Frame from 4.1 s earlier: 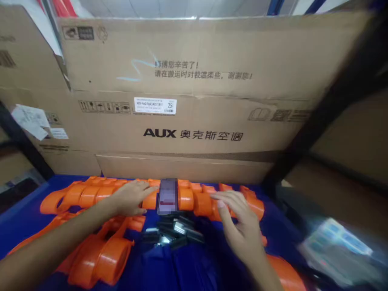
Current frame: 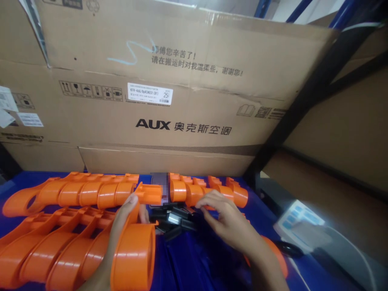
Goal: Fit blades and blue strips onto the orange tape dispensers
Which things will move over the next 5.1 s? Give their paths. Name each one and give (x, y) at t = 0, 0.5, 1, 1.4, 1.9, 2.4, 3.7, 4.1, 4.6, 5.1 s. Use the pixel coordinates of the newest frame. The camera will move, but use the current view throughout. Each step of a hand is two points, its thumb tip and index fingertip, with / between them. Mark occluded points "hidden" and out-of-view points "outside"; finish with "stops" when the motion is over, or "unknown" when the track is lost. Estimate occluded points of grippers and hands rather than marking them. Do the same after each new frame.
orange tape dispenser: (135, 242) (141, 243) (148, 244) (162, 247) (161, 246) (156, 244) hidden (151, 245) (152, 244) (167, 255)
serrated metal blade: hidden hidden (196, 199) (188, 194) (186, 196) (176, 189) hidden (157, 189) (159, 189) (163, 195)
black roller: hidden hidden hidden hidden hidden hidden hidden (186, 223) (192, 201) (179, 202)
right hand: (203, 205)/(196, 209) (198, 209)/(192, 212) (202, 195)/(200, 200) (195, 195)/(195, 198) (192, 196)/(192, 199) (192, 199)/(188, 189) (195, 212)/(195, 214) (197, 225)/(193, 220) (193, 205)/(192, 201) (185, 207)/(182, 197)

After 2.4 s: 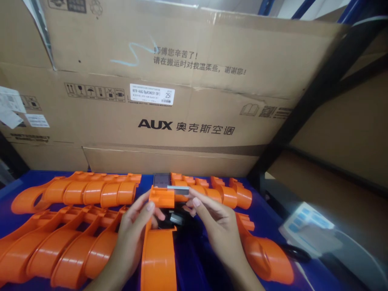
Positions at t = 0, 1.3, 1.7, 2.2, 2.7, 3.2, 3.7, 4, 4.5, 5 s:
orange tape dispenser: (158, 245) hidden (152, 245) (154, 245) (169, 256) (173, 262) (157, 260) stops
serrated metal blade: (178, 190) hidden (159, 189) (161, 189) (165, 195) (172, 199) (163, 196) stops
black roller: hidden hidden (189, 224) (194, 203) (181, 203) (175, 207) (163, 203) stops
small blue side plate: hidden hidden hidden hidden hidden hidden hidden hidden (203, 212) (193, 198)
right hand: (194, 200)/(190, 190) (197, 213)/(198, 215) (199, 227)/(195, 221) (196, 206)/(194, 202) (187, 208)/(184, 198) (184, 212)/(180, 202) (208, 198)/(208, 203) (209, 217)/(209, 214) (209, 209)/(205, 208) (197, 199)/(200, 199)

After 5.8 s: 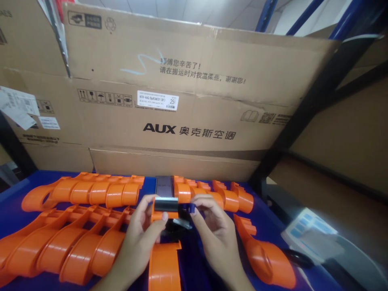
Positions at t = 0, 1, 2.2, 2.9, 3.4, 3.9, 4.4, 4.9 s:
orange tape dispenser: (164, 255) (164, 254) (163, 266) (160, 271) (146, 258) (160, 271) (158, 261) (185, 239)
black roller: (166, 206) (165, 204) (180, 223) hidden hidden hidden hidden hidden
small blue side plate: (192, 209) (182, 212) (193, 237) (169, 223) (138, 201) (159, 219) (154, 211) (158, 215)
blue plastic strip: hidden hidden hidden hidden (186, 268) (194, 241) (183, 227) (196, 209)
left hand: (168, 211)/(163, 201) (167, 209)/(163, 201) (182, 232)/(178, 197) (170, 222)/(176, 199) (134, 197)/(157, 189) (157, 218)/(175, 204) (154, 208)/(173, 195) (157, 217)/(153, 192)
right hand: (192, 207)/(193, 205) (184, 217)/(186, 222) (198, 218)/(185, 196) (194, 207)/(189, 216) (196, 243)/(209, 255) (206, 207)/(220, 225) (189, 217)/(195, 229) (201, 217)/(198, 200)

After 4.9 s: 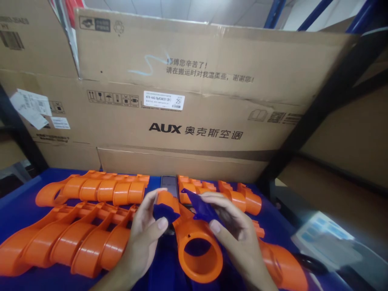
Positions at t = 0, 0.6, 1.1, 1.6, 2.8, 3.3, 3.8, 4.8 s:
orange tape dispenser: (193, 238) (192, 235) (188, 240) (170, 210) (208, 212) (156, 187) (152, 190) (153, 189)
small blue side plate: (165, 213) (169, 220) (165, 231) hidden (222, 173) hidden hidden hidden
blue plastic strip: (203, 209) (197, 212) (197, 221) (188, 222) (212, 189) hidden hidden hidden
left hand: (164, 215)/(160, 191) (171, 222)/(161, 189) (156, 223)/(157, 190) (170, 210)/(158, 188) (193, 248)/(203, 214) (151, 198)/(160, 170) (149, 200)/(155, 179) (132, 197)/(147, 177)
right hand: (208, 217)/(205, 200) (198, 221)/(197, 203) (194, 235)/(196, 201) (188, 232)/(195, 203) (224, 199)/(196, 193) (237, 194)/(206, 204) (239, 198)/(208, 206) (243, 194)/(212, 203)

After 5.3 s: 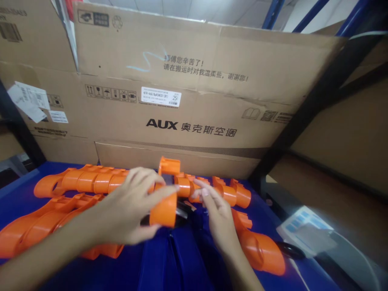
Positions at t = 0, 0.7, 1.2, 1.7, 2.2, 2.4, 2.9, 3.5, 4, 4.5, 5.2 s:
orange tape dispenser: (164, 200) (178, 246) (159, 238) (161, 241) (162, 241) (160, 240) (160, 240) (161, 239) (162, 240) (149, 242) (162, 244)
serrated metal blade: hidden hidden hidden hidden hidden hidden hidden (190, 197) (186, 193) (186, 196) (179, 198)
left hand: (155, 217)/(175, 186) (175, 206)/(183, 210) (154, 201)/(164, 211) (158, 203)/(165, 215) (158, 204)/(165, 213) (157, 204)/(165, 212) (156, 204)/(165, 212) (157, 203)/(163, 202) (158, 205)/(163, 194) (154, 199)/(163, 191) (161, 212)/(161, 193)
right hand: (203, 186)/(194, 186) (192, 192)/(189, 214) (191, 214)/(190, 217) (189, 215)/(188, 218) (187, 217)/(186, 215) (189, 214)/(187, 216) (189, 214)/(189, 216) (198, 196)/(198, 200) (193, 192)/(191, 194) (193, 195)/(191, 200) (185, 202)/(182, 209)

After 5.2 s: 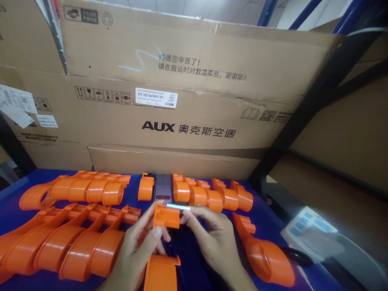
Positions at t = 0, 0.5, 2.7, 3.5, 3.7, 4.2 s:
orange tape dispenser: (161, 260) (161, 258) (146, 254) (154, 257) (157, 257) (158, 257)
serrated metal blade: (178, 207) (174, 201) (152, 189) (155, 194) (155, 195) hidden
left hand: (160, 223)/(159, 200) (156, 216)/(155, 196) (143, 201)/(143, 189) (151, 206)/(150, 193) (151, 207)/(151, 194) (154, 210)/(154, 195)
right hand: (185, 211)/(182, 219) (192, 209)/(186, 205) unknown

